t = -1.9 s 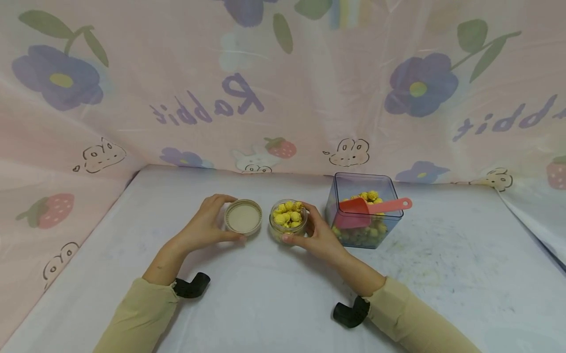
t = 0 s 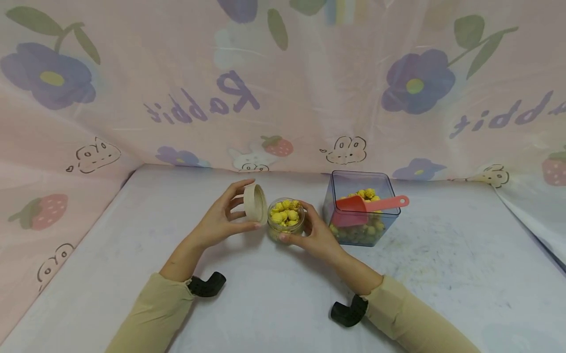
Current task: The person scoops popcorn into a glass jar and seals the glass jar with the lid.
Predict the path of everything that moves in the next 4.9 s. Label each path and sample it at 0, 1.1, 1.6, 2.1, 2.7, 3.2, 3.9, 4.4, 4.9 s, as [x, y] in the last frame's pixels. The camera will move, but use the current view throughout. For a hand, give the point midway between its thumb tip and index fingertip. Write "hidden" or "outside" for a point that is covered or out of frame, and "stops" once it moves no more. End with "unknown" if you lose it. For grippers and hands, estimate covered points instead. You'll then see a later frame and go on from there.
beige round jar lid: [255, 203] [278, 205] [283, 207] [286, 210] stops
left hand: [259, 204] [282, 205] [288, 206] [292, 208] stops

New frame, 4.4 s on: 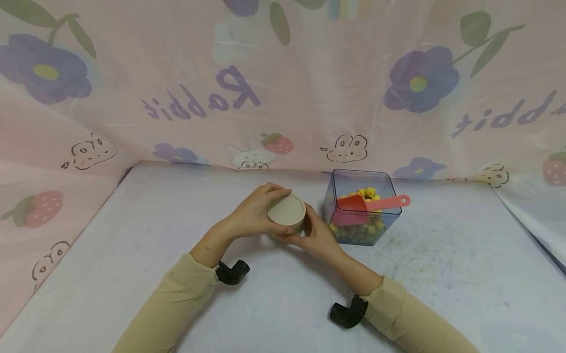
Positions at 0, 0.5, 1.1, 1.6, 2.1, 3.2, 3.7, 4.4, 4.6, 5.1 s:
left hand: [293, 211] [294, 211] [289, 212] [278, 215] [284, 218] stops
right hand: [290, 219] [289, 219] [291, 219] [301, 223] [300, 216] [293, 209] [292, 212] [299, 206] [297, 208] [295, 212]

